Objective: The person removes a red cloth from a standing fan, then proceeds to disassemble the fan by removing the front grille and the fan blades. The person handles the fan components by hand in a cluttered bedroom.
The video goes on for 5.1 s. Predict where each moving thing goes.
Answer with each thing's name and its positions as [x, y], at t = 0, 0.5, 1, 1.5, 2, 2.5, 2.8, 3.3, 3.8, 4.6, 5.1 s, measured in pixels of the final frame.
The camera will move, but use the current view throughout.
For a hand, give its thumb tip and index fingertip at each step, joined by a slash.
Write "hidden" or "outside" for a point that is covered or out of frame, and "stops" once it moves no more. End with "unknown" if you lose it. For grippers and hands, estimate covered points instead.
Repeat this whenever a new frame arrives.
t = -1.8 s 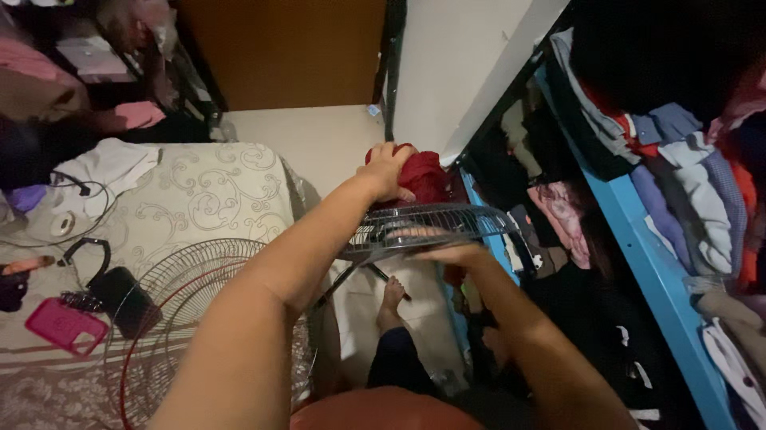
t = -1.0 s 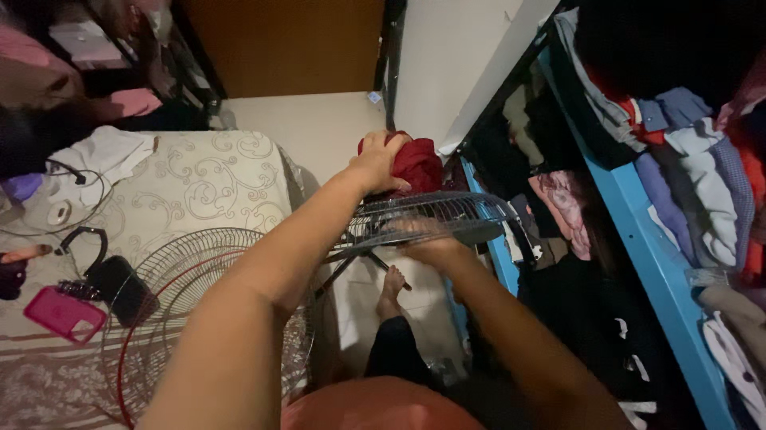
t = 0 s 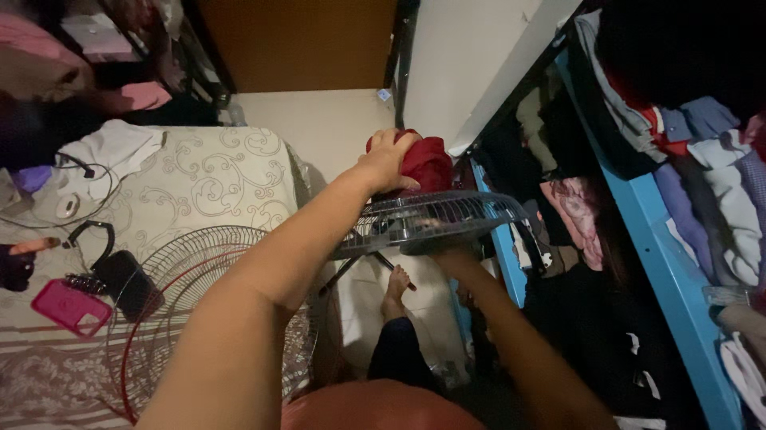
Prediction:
dark plastic fan blades: [407, 239] [402, 237] [407, 234] [407, 240] [407, 254] [408, 259] [410, 255] [409, 265] [404, 255] [405, 251] [407, 260]
left hand: [415, 192]/[419, 139] [415, 192]/[418, 138] [415, 191]/[417, 138] [413, 187]/[413, 134] [413, 188]/[420, 137] [414, 187]/[424, 130] [418, 154]/[413, 92] [338, 279]/[343, 276] [384, 236]/[391, 239] [383, 244]/[393, 240] [382, 235]/[386, 229]
right hand: [428, 251]/[433, 243] [391, 262]/[394, 255] [406, 256]/[401, 245] [412, 255]/[408, 248] [409, 259]/[409, 253] [415, 265]/[416, 259] [445, 252]/[448, 246] [502, 245]/[511, 238] [516, 276]/[534, 261] [502, 280]/[497, 273] [517, 272]/[517, 268]

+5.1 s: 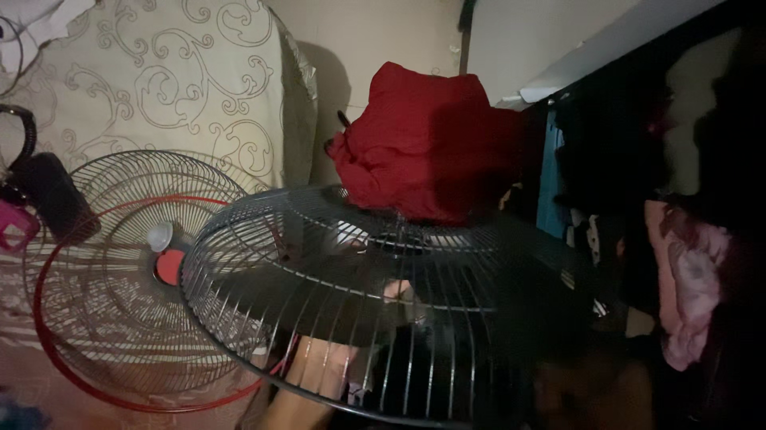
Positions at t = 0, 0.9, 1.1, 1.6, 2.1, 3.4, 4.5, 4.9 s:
dark plastic fan blades: [389, 296] [393, 292] [397, 291] [398, 277] [397, 266] [393, 286] [356, 350] [353, 362]
left hand: [354, 258]/[367, 244] [352, 255]/[367, 250] [369, 257]/[375, 253] [348, 271]/[352, 259] [365, 279]/[354, 265] [359, 314]/[363, 288] [316, 362]/[324, 331] [301, 390]/[298, 341]
right hand: [555, 357]/[558, 348] [554, 352]/[560, 348] [552, 349]/[560, 347] [554, 343]/[566, 350] [539, 304]/[545, 307] [443, 338]/[462, 299] outside/[443, 390] [479, 235]/[480, 170]

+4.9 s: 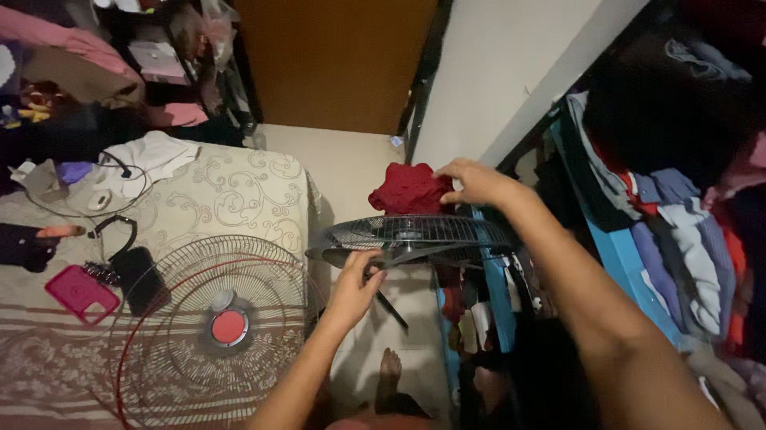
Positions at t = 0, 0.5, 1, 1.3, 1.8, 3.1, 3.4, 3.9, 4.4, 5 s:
standing fan with wire rear grille: [413, 232] [413, 232] [418, 231] [422, 237] [418, 230] [421, 215] stops
dark plastic fan blades: [407, 254] [403, 252] [415, 250] [421, 261] [415, 256] [420, 238] [419, 238] [418, 238] [420, 242] [426, 238]
left hand: [385, 274]/[381, 252] [392, 270]/[403, 253] [385, 271]/[399, 254] [386, 268]/[399, 253] [390, 272]/[406, 256] [413, 217]/[398, 231] [411, 217]/[399, 234] [407, 213]/[402, 233] [406, 240]/[403, 234] [401, 242]/[400, 237]
right hand: [444, 195]/[440, 175] [430, 181]/[434, 173] [464, 194]/[460, 189] [442, 276]/[442, 281] [431, 254]/[406, 247] [439, 229]/[407, 248] [441, 235]/[406, 247] [430, 242]/[411, 249] [422, 254]/[428, 250] [429, 252]/[455, 242]

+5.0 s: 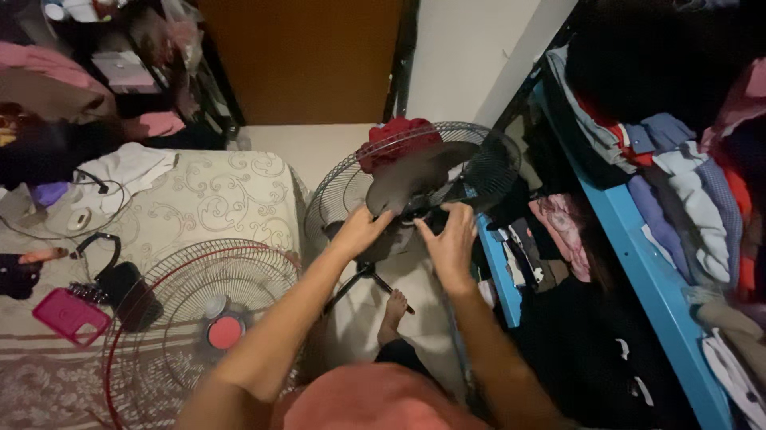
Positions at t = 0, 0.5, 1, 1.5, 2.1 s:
left hand: [389, 215]/[388, 211] [375, 171]/[367, 150] [399, 157]/[397, 135] [397, 157]/[395, 135] [382, 189]/[388, 185]
right hand: [418, 222]/[445, 208] [439, 214]/[449, 197] [431, 229]/[439, 221] [421, 224]/[428, 223] [419, 224]/[432, 208]

